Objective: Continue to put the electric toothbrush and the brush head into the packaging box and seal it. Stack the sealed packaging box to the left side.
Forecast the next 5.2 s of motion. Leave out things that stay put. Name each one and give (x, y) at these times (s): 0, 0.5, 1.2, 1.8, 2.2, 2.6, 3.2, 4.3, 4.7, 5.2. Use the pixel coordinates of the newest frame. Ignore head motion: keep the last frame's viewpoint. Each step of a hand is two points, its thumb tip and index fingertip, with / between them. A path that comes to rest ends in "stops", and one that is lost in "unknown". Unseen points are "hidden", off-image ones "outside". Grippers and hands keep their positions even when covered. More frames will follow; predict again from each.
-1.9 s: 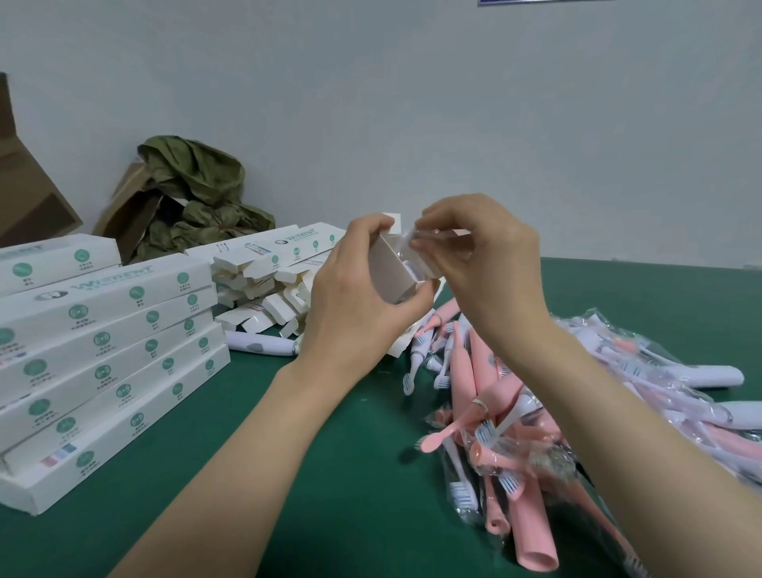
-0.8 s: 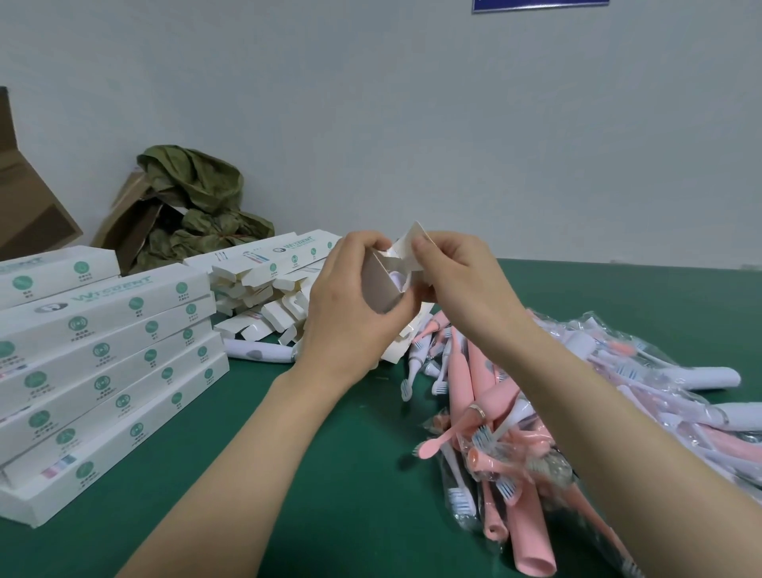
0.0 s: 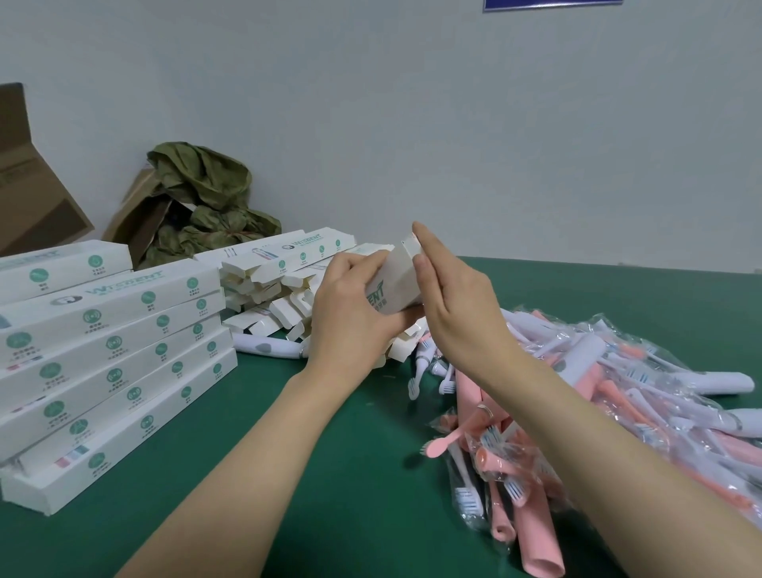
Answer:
white toothbrush box: (383, 292) (380, 304) (141, 207) (87, 277) (149, 260) stops
white toothbrush box: hidden hidden (354, 269) (354, 269) (362, 268) (355, 247) (415, 221) (455, 210) (454, 207) (441, 213)
left hand: (425, 303)/(401, 252) (420, 294)/(398, 252) (224, 247)/(190, 208) (160, 281)/(130, 239) (375, 297)/(349, 260) (355, 264)/(334, 231) (426, 181)/(415, 122) (510, 193)/(498, 157) (521, 198)/(500, 143) (488, 207)/(465, 158)
right hand: (416, 252)/(410, 219) (407, 280)/(416, 232) (423, 307)/(421, 322) (409, 342)/(414, 352) (440, 335)/(448, 351) (449, 318)/(442, 283) (378, 255)/(397, 203) (498, 147)/(472, 146) (504, 143)/(486, 111) (471, 180)/(462, 139)

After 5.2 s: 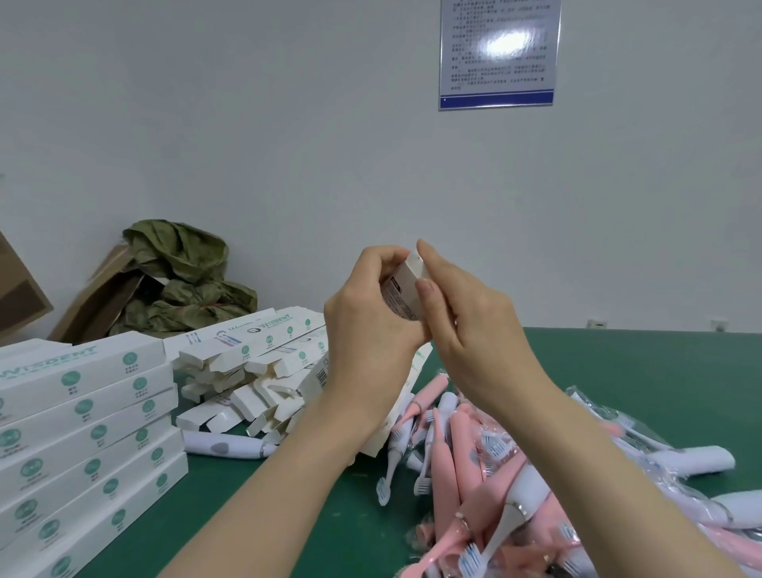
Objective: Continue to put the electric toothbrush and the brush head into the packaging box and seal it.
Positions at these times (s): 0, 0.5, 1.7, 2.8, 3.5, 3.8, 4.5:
white toothbrush box: (393, 312) (397, 331) (395, 347) (382, 379) (354, 383) stops
pink electric toothbrush: (444, 477) (444, 477) (444, 477) (444, 477) (437, 495) (428, 486) (505, 302)
left hand: (442, 300)/(415, 257) (466, 314)/(425, 281) (395, 296)/(350, 250) (456, 381)/(438, 341) (406, 367)/(414, 339) (406, 365)/(414, 336) (407, 357)/(408, 327)
right hand: (421, 278)/(412, 237) (434, 284)/(425, 276) (438, 323)/(453, 341) (448, 322)/(445, 324) (451, 457)/(434, 469) (443, 458)/(425, 454) (501, 304)/(516, 287)

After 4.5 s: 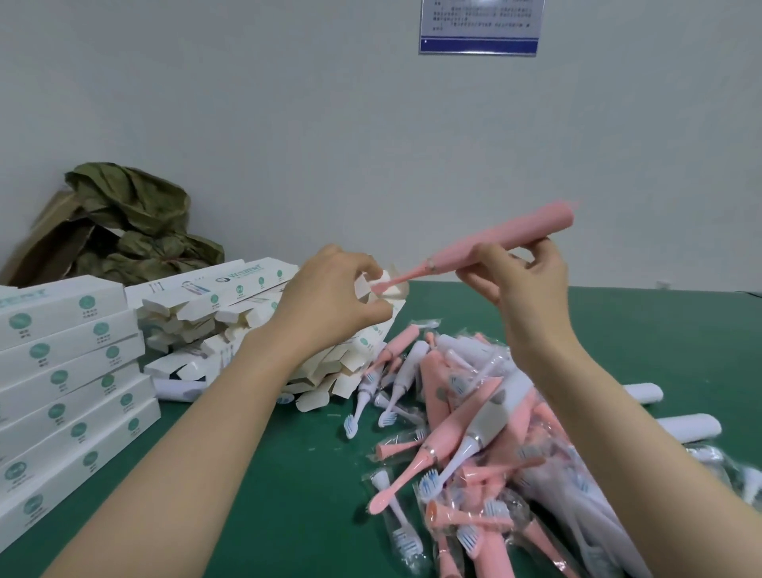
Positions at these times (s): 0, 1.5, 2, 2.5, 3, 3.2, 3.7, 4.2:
white toothbrush box: (327, 328) (323, 356) (342, 357) (340, 368) (338, 370) (331, 356) (335, 346) (327, 342)
pink electric toothbrush: (446, 435) (446, 435) (446, 435) (446, 435) (446, 435) (446, 435) (446, 414) (405, 422)
wrapped pink brush head: (399, 448) (414, 341) (427, 318) (424, 306) hidden hidden hidden hidden
white electric toothbrush: (486, 427) (486, 427) (486, 427) (486, 427) (486, 427) (486, 427) (489, 406) hidden
pink electric toothbrush: (496, 573) (496, 573) (496, 573) (496, 573) (496, 573) (496, 573) (466, 545) (435, 510)
left hand: (384, 302)/(386, 273) (395, 316)/(386, 286) (415, 343)/(409, 297) (428, 352)/(421, 308) (422, 359)/(422, 313) (407, 330)/(395, 278) (415, 312)/(402, 264) (402, 296)/(387, 252)
right hand: (477, 250)/(493, 234) (394, 324)/(400, 346) (431, 312)/(412, 323) (418, 302)/(420, 281) (410, 330)/(405, 349) (431, 297)/(415, 286) (434, 572)/(388, 473) (411, 447)/(387, 384)

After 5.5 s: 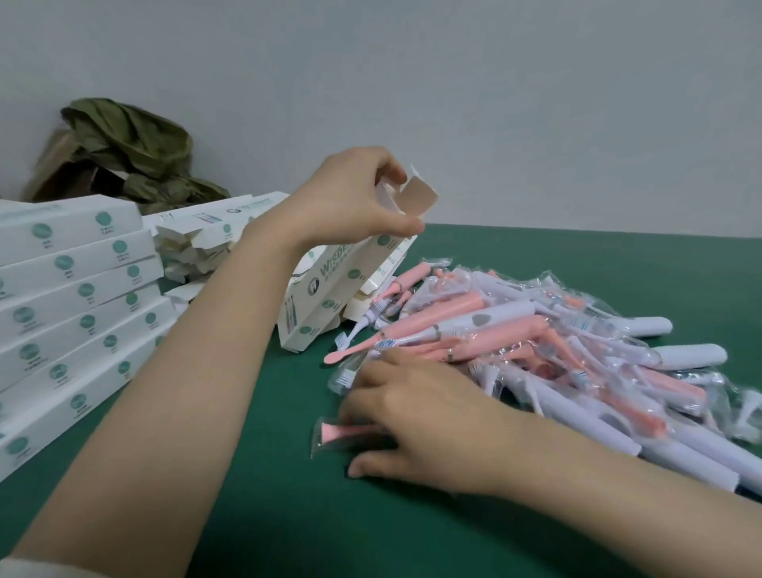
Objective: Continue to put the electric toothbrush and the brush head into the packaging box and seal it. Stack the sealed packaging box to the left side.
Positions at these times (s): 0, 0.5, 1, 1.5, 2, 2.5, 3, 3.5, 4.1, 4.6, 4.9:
white toothbrush box: (343, 268) (341, 228) hidden hidden hidden hidden (352, 137) (324, 169) (212, 298) (101, 382) (101, 382)
pink electric toothbrush: hidden hidden (367, 255) (362, 252) (357, 248) (352, 244) hidden hidden hidden hidden hidden
wrapped pink brush head: (355, 433) (453, 238) (396, 203) (365, 228) hidden hidden hidden hidden hidden hidden hidden
left hand: (422, 217)/(410, 173) (414, 247)/(413, 193) (391, 259)/(364, 188) (376, 258)/(339, 188) (361, 250)/(325, 175) (389, 244)/(319, 139) (392, 271)/(339, 184) (376, 262)/(349, 212) (302, 303)/(266, 267) (294, 300)/(261, 267) (345, 279)/(333, 262)
right hand: (334, 452)/(332, 403) (430, 227)/(428, 242) (368, 195)/(393, 194) (343, 224)/(325, 222) (340, 229)/(330, 231) (372, 178)/(379, 229) (373, 201)/(338, 193) (371, 211)/(360, 177) (405, 249)/(395, 243) (379, 320)/(397, 334) (390, 313)/(397, 328)

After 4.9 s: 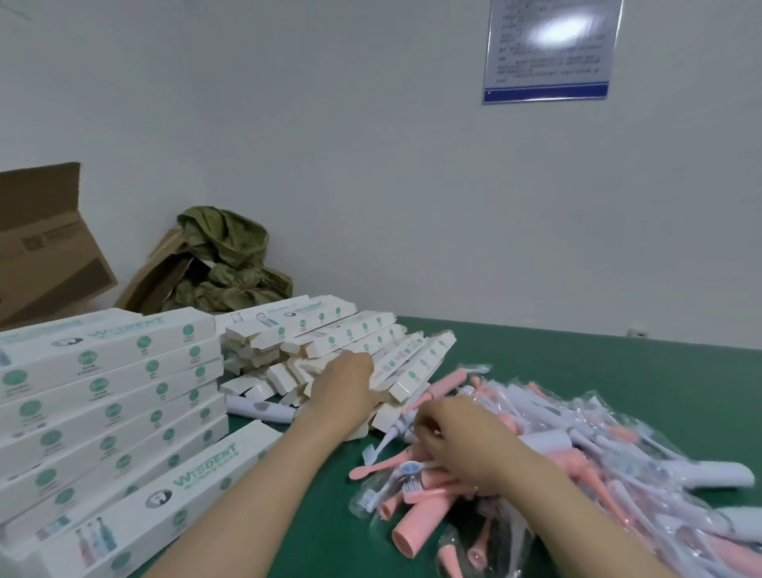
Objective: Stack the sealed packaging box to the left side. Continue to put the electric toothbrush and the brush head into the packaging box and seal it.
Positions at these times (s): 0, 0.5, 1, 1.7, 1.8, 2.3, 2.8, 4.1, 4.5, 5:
white toothbrush box: (387, 361) (447, 342) (421, 327) (472, 332) (476, 336) (423, 326) (379, 303) (374, 376) (358, 325) (403, 355)
left hand: (381, 383)/(372, 365) (398, 381)/(415, 330) (397, 316)/(377, 298) (469, 437)/(420, 344) (457, 431)/(413, 349) (401, 318)/(404, 318) (337, 217)/(384, 214) (430, 359)/(426, 325) (349, 259)/(306, 241) (353, 314)/(313, 288)
right hand: (421, 425)/(427, 442) (445, 350)/(438, 351) (447, 340)/(453, 357) (454, 332)/(445, 341) (460, 330)/(452, 340) (428, 366)/(429, 358) (429, 331)/(430, 320) (425, 339)/(423, 297) (440, 348)/(430, 380) (448, 357)/(461, 360)

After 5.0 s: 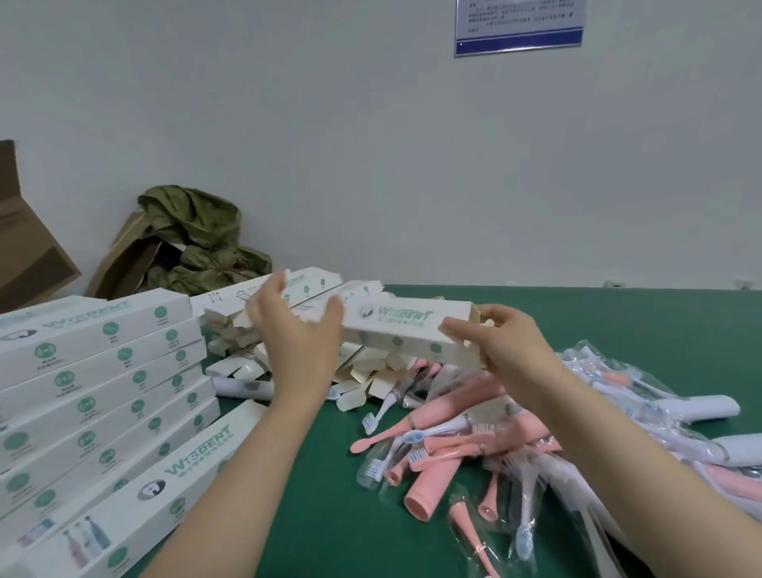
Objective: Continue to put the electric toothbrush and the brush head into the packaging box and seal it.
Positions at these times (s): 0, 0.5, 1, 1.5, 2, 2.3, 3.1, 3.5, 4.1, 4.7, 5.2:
white toothbrush box: (393, 325) (404, 331) (378, 340) (324, 341) (322, 345) (281, 333) (296, 353) (294, 355) (292, 352) (290, 352) (314, 344)
pink electric toothbrush: (435, 411) (435, 411) (435, 411) (435, 411) (425, 408) (458, 310) (432, 307) (394, 284) hidden hidden hidden
wrapped pink brush head: hidden hidden hidden hidden hidden hidden hidden (455, 341) (452, 338) (420, 324) (399, 289)
left hand: (337, 288)/(290, 262) (428, 345)/(435, 300) (439, 349)/(426, 311) (385, 329)/(372, 286) (381, 330)/(368, 286) (355, 320)/(340, 277) (378, 340)/(368, 299) (378, 327)/(362, 279) (373, 328)/(358, 284) (371, 327)/(358, 283) (384, 330)/(371, 284)
right hand: (440, 323)/(453, 325) (439, 291)/(433, 295) (420, 298)/(422, 301) (451, 361)/(437, 362) (435, 389)/(445, 392) (468, 305)/(479, 331) (454, 297)/(456, 277) (410, 254)/(445, 241) (427, 377)/(415, 384) (426, 300)/(428, 312) (427, 274)/(445, 272)

